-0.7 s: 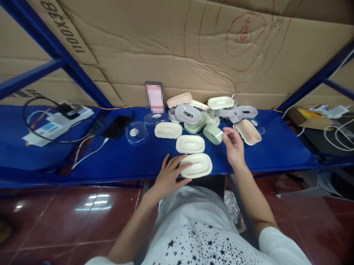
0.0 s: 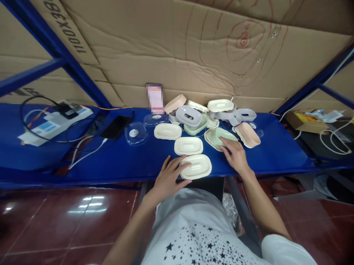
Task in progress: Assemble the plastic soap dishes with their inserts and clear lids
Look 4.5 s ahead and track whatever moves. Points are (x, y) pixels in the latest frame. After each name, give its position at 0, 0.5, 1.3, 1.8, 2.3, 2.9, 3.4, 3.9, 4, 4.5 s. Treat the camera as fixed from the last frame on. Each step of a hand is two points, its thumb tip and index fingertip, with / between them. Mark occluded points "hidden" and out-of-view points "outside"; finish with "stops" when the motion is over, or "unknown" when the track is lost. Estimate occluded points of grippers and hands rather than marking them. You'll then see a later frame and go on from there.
green slotted insert: (225, 138) (197, 162) (195, 164) (197, 164) (199, 163) (210, 166) (286, 156) (264, 117) stops
clear plastic lid: (136, 133) (136, 133) (142, 139) (170, 166) (198, 161) (210, 165) (287, 155) (264, 116) stops
pink slotted insert: (248, 134) (248, 134) (248, 134) (248, 134) (248, 134) (248, 134) (248, 134) (248, 134) (248, 134) (218, 150)
left hand: (188, 178)/(191, 165) (189, 177)/(187, 156) (149, 148)/(145, 144) (171, 177)/(171, 155) (193, 178)/(198, 157) (192, 184)/(193, 156) (188, 174)/(192, 164) (188, 172)/(192, 167) (188, 172)/(192, 166) (190, 176)/(192, 160)
right hand: (222, 147)/(218, 138) (196, 178)/(186, 170) (200, 178)/(193, 169) (200, 179)/(210, 157) (205, 177)/(206, 158) (215, 183)/(212, 164) (283, 163)/(295, 156) (271, 122)/(271, 119) (262, 131)/(258, 128) (225, 167)/(223, 158)

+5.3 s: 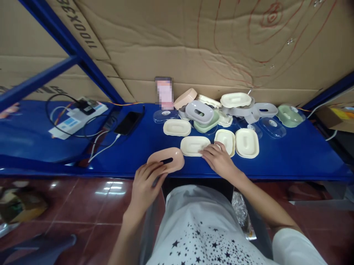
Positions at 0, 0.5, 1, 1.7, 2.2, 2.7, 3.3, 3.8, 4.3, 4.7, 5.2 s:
cream soap dish base: (195, 146) (198, 160) (195, 157) hidden hidden hidden hidden hidden hidden hidden hidden
pink slotted insert: (166, 160) (189, 154) (195, 155) (193, 158) (196, 159) (194, 160) (233, 176) (297, 145) (295, 141) stops
clear plastic lid: hidden hidden hidden (204, 130) (207, 152) (195, 158) (235, 174) (298, 143) (297, 139) stops
cream soap dish base: (225, 142) (225, 142) (225, 142) (225, 142) (225, 142) (225, 142) (225, 142) (225, 142) (222, 141) (199, 155) (194, 159)
left hand: (164, 173)/(166, 168) (186, 167)/(189, 163) (192, 171)/(197, 163) (188, 170)/(192, 160) (190, 170)/(186, 152) (190, 171)/(187, 155) (189, 174)/(187, 156) (186, 169)/(189, 162) (189, 171)/(193, 163) (196, 179)/(193, 165) (185, 169)/(186, 164)
right hand: (204, 156)/(198, 153) (207, 169)/(205, 153) (209, 168)/(201, 157) (217, 125)/(214, 128) (222, 138)/(217, 135) (200, 173)/(191, 162) (239, 192)/(234, 177) (290, 148)/(300, 143) (216, 164)/(211, 154) (214, 166)/(209, 153) (248, 159)/(238, 150)

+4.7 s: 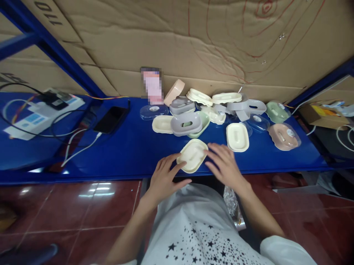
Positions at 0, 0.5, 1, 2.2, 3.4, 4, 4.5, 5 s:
cream soap dish base: (192, 155) (188, 160) (175, 150) hidden hidden hidden hidden hidden
cream soap dish base: (238, 137) (234, 137) (226, 138) (224, 140) stops
gray slotted insert: (186, 124) (186, 124) (186, 124) (190, 160) (195, 159) (195, 163) stops
clear plastic lid: hidden (241, 127) (241, 127) (241, 127) (224, 155) (196, 161) stops
left hand: (188, 178)/(186, 163) (177, 168)/(178, 163) (164, 150)/(160, 139) (184, 176)/(185, 154) (188, 174)/(186, 145) (189, 176)/(187, 147) (189, 177)/(192, 152) (189, 176)/(192, 154)
right hand: (207, 164)/(202, 150) (239, 155)/(230, 147) (227, 154)/(223, 147) (205, 173)/(194, 168) (231, 169)/(234, 151) (208, 176)/(204, 159) (204, 175)/(199, 156) (204, 175)/(199, 158)

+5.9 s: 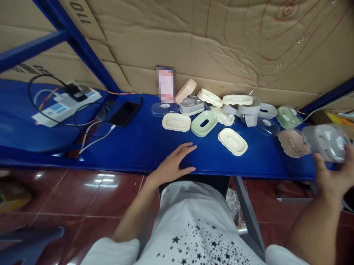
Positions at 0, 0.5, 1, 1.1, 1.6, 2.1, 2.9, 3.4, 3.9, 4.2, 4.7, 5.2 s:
cream soap dish base: (232, 141) (232, 141) (232, 141) (232, 141) (212, 150) (211, 153) (209, 155) hidden hidden hidden hidden hidden
gray slotted insert: (326, 144) (316, 145) stops
clear plastic lid: (329, 143) (317, 143) stops
green slotted insert: (204, 124) (204, 124) (204, 124) (204, 124) (204, 124) (200, 136) (208, 150) (197, 152) (201, 153) (205, 151) (204, 151) (210, 155)
clear plastic lid: (165, 109) (165, 109) (165, 109) (165, 109) (165, 109) (165, 109) (165, 109) (168, 108) (161, 117) (198, 141) (203, 148) (211, 154)
left hand: (194, 168)/(197, 147) (193, 165)/(197, 152) (193, 164)/(198, 153) (193, 163)/(197, 153) (200, 145)/(202, 130) (194, 148)/(192, 146) (199, 161)/(201, 152) (160, 121)/(166, 108) (156, 126)/(155, 117) (188, 157)/(195, 145) (193, 164)/(204, 157) (196, 170)/(205, 165)
right hand: (306, 153)/(346, 144) (307, 146)/(326, 144) (304, 147)/(330, 136) (258, 147)/(259, 135) (217, 163)/(204, 156) (218, 163)/(221, 145) (217, 162)/(211, 150) (200, 167)/(193, 159) (207, 166)/(203, 151) (211, 162)/(221, 142) (212, 163)/(211, 148) (212, 169)/(213, 152)

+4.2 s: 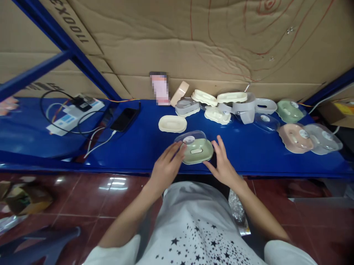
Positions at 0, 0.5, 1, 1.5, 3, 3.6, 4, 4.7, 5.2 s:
green slotted insert: (197, 151) (196, 152) (202, 155) (250, 150) (275, 148) stops
clear plastic lid: (190, 141) (196, 149) (203, 154) (252, 148) (277, 147) stops
gray slotted insert: (244, 107) (244, 107) (244, 107) (244, 107) (213, 143) (188, 151) (187, 151) (187, 151) (169, 141)
cream soap dish base: (205, 96) (205, 96) (205, 96) (205, 96) (205, 96) (205, 96) (205, 96) (201, 95) (204, 143)
left hand: (183, 158)/(188, 146) (188, 165)/(198, 157) (191, 170)/(199, 166) (188, 166)/(194, 161) (191, 167)/(194, 154) (189, 163)/(192, 159) (189, 164)/(190, 160) (190, 163)/(191, 158) (173, 156)/(171, 151)
right hand: (206, 162)/(213, 142) (207, 163)/(205, 148) (207, 169)/(207, 152) (251, 163)/(261, 149) (223, 162)/(216, 152) (230, 120)/(229, 111) (228, 109)/(224, 106) (207, 100)/(206, 99) (211, 150)/(202, 147)

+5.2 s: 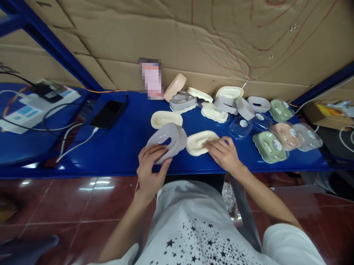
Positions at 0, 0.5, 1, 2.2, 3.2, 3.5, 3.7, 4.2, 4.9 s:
gray slotted insert: (166, 142) (192, 150) (188, 152) (194, 154) (167, 146) (128, 134) stops
cream soap dish base: (202, 143) (196, 159) (189, 154) hidden hidden hidden hidden hidden hidden
clear plastic lid: (241, 127) (241, 127) (241, 127) (203, 149) (167, 144) (126, 132) stops
cream soap dish base: (166, 119) (166, 119) (166, 119) (166, 119) (166, 119) (166, 119) (166, 119) (171, 130) (163, 143)
pink slotted insert: (175, 87) (175, 87) (175, 87) (175, 87) (175, 87) (175, 87) (175, 87) (176, 90) (209, 139)
left hand: (170, 158)/(169, 152) (197, 163)/(196, 155) (186, 169)/(188, 159) (187, 168)/(180, 140) (165, 158)/(155, 141) (133, 145)/(110, 132) (143, 139)/(122, 124) (170, 141)/(175, 136) (165, 155)/(168, 153)
right hand: (209, 150)/(200, 146) (208, 161)/(205, 143) (205, 159)/(193, 155) (211, 164)/(207, 147) (219, 152)/(217, 137) (216, 141)/(212, 130) (197, 134)/(192, 126) (175, 98)/(175, 98) (215, 152)/(209, 148)

